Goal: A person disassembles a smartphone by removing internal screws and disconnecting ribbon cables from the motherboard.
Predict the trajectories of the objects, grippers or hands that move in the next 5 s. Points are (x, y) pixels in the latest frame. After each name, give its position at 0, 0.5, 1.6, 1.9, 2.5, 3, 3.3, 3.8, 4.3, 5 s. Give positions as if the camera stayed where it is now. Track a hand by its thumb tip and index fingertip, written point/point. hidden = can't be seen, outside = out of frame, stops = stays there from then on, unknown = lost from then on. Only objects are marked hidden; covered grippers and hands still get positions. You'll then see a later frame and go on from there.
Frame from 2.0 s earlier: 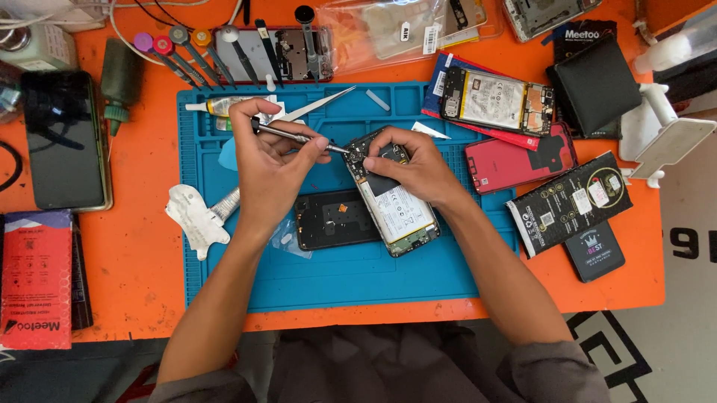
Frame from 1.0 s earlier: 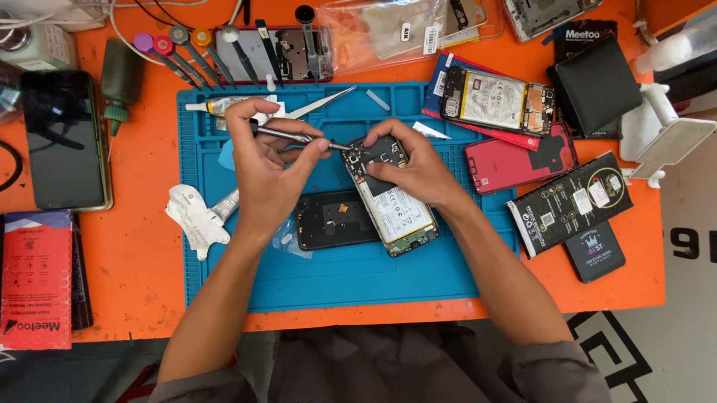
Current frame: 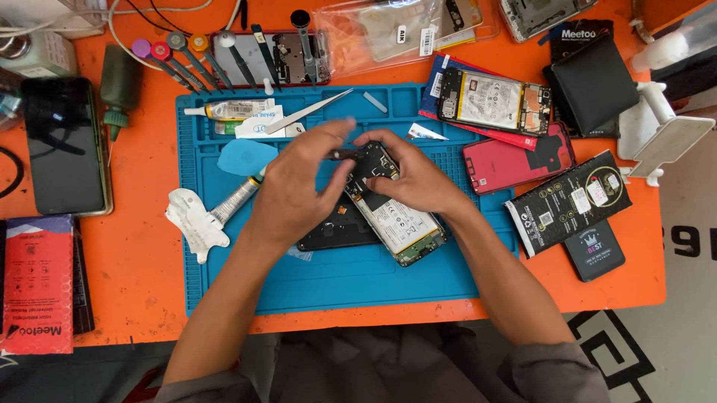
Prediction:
precision screwdriver: (342, 154) (334, 156) (334, 161) (334, 162) (337, 158) (342, 164) (336, 164) (352, 170) (327, 162) (305, 168)
opened smartphone with white battery: (392, 204) (391, 204) (389, 205) (389, 204) (392, 204) (396, 206) (399, 213) (406, 213) (404, 211) (408, 196)
left hand: (354, 158)/(344, 135) (347, 162)/(342, 148) (355, 168)/(340, 160) (347, 164)/(345, 153) (344, 164)/(334, 156) (354, 168)/(351, 153) (348, 166)/(344, 155) (363, 182)/(359, 167) (343, 170)/(322, 148) (315, 187)/(311, 144)
right hand: (372, 180)/(354, 138) (372, 187)/(354, 146) (371, 182)/(354, 143) (371, 186)/(355, 146) (375, 183)/(358, 143) (377, 186)/(358, 148) (380, 185)/(363, 146) (390, 194)/(377, 154) (388, 193)/(375, 149) (395, 167)/(389, 118)

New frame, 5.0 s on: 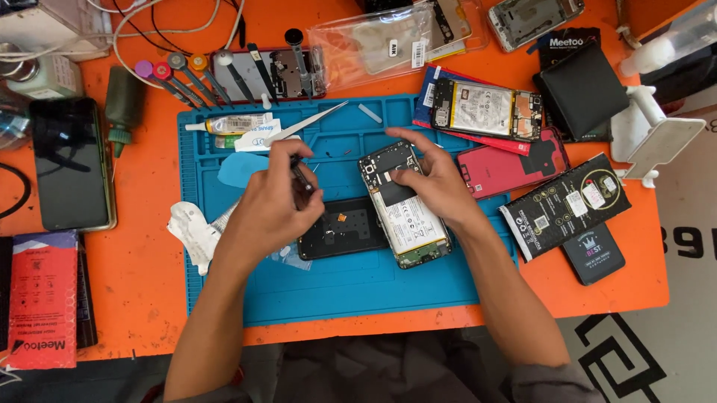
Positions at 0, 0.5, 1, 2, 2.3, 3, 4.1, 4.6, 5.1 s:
precision screwdriver: (304, 180) (304, 156) (323, 167) (312, 157) (312, 158) (332, 170) (330, 175) (329, 172) (314, 165)
opened smartphone with white battery: (404, 205) (384, 205) (379, 212) (377, 215) (377, 216) (383, 224) stops
left hand: (313, 198)/(309, 157) (311, 156)/(270, 131) (329, 169)/(295, 145) (319, 160)/(279, 140) (317, 159)/(280, 141) (351, 179)/(339, 150) (345, 173)/(330, 168) (342, 172)/(331, 165) (326, 171)/(308, 147)
right hand: (391, 176)/(384, 130) (381, 190)/(377, 130) (381, 203)/(368, 135) (378, 202)/(364, 139) (376, 199)/(362, 137) (373, 200)/(355, 148) (376, 204)/(353, 151) stops

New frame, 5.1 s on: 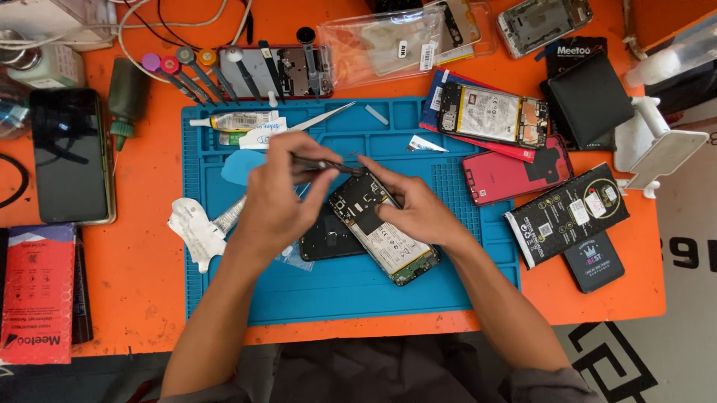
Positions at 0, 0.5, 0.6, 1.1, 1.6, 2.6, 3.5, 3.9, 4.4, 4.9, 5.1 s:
precision screwdriver: (322, 165) (320, 192) (325, 192) (302, 170) (312, 168) (320, 168) (309, 176) (303, 172) (298, 164) (312, 166) (302, 162)
opened smartphone with white battery: (383, 226) (393, 213) (392, 213) (393, 212) (386, 217) (389, 209) stops
left hand: (333, 171)/(316, 147) (326, 211)/(333, 170) (331, 211)/(338, 173) (315, 177)/(286, 137) (319, 168)/(287, 135) (332, 174)/(300, 143) (332, 176)/(303, 150) (324, 174)/(286, 141) (314, 163)/(272, 130) (322, 164)/(280, 127) (316, 159)/(269, 120)
right hand: (378, 208)/(356, 152) (389, 195)/(374, 135) (391, 198)/(374, 139) (387, 190)/(369, 155) (365, 206)/(362, 191) (371, 189)/(374, 178) (380, 198)/(371, 155) (381, 197)/(372, 140) (384, 197)/(374, 135) (371, 190)/(368, 175) (373, 195)/(371, 188)

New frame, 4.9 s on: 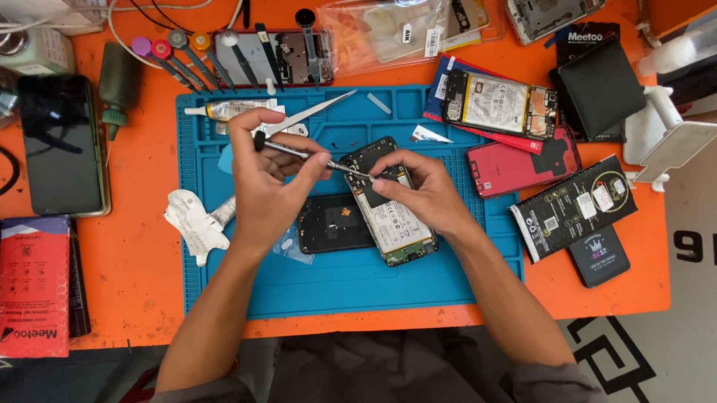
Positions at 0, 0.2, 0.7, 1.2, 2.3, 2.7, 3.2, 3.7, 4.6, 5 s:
precision screwdriver: (311, 158) (301, 154) (276, 137) (327, 177) (343, 172) (349, 165) (352, 166) (355, 166) (330, 174) (330, 174)
opened smartphone with white battery: (389, 201) (391, 202) (407, 202) (419, 185) (403, 205) (400, 210) (399, 211) (400, 208) (408, 190) (406, 190)
left hand: (322, 156)/(278, 117) (316, 151)/(267, 110) (287, 132)/(260, 115) (334, 178)/(329, 152) (340, 183)/(347, 163) (338, 180)/(345, 157) (339, 172)/(352, 150) (337, 174)/(351, 154) (309, 179)/(314, 170) (320, 225)/(327, 223)
right hand: (373, 183)/(370, 167) (375, 188)/(373, 180) (391, 192)/(386, 180) (415, 167)/(408, 149) (389, 174)/(389, 129) (390, 172)/(382, 133) (389, 173)/(380, 136) (393, 174)/(384, 135) (413, 162)/(413, 117) (411, 162)/(412, 116)

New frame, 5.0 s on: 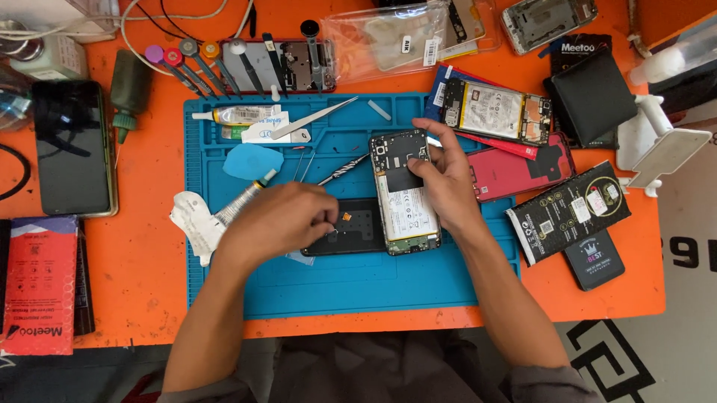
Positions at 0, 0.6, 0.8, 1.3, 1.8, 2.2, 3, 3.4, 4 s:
opened smartphone with white battery: (406, 193) (401, 195) (399, 196) (399, 196) (400, 196) (408, 193) (421, 190) (409, 196) (400, 197)
left hand: (322, 227)/(329, 225) (332, 217)/(330, 224) (335, 209)/(347, 203) (327, 187)/(334, 179) (294, 188)/(299, 176) (303, 181)/(314, 172) (324, 196)/(326, 196) (325, 199)/(328, 205) (310, 195)/(306, 189)
right hand: (411, 166)/(412, 121) (405, 169)/(404, 125) (409, 172)/(404, 127) (411, 173)/(405, 128) (411, 172)/(405, 128) (418, 165)/(412, 121) (428, 158)/(419, 117) (416, 164)/(406, 121) (418, 170)/(404, 130)

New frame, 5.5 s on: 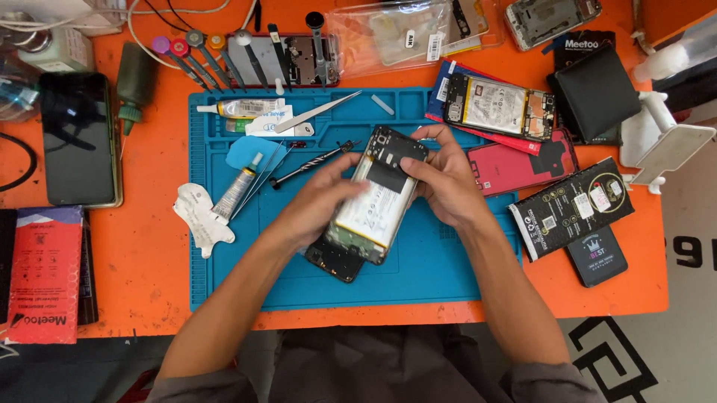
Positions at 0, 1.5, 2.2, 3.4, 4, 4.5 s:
opened smartphone with white battery: (378, 195) (367, 218) (367, 214) (375, 210) (406, 162) (436, 97)
left hand: (367, 191)/(375, 164) (379, 239)/(366, 166) (379, 243)/(370, 169) (358, 232)/(370, 186) (381, 192)/(398, 144) (420, 134)/(426, 79)
right hand: (402, 165)/(413, 136) (379, 186)/(372, 155) (379, 186)/(371, 164) (381, 235)/(364, 168) (426, 193)/(428, 132) (470, 153)/(493, 85)

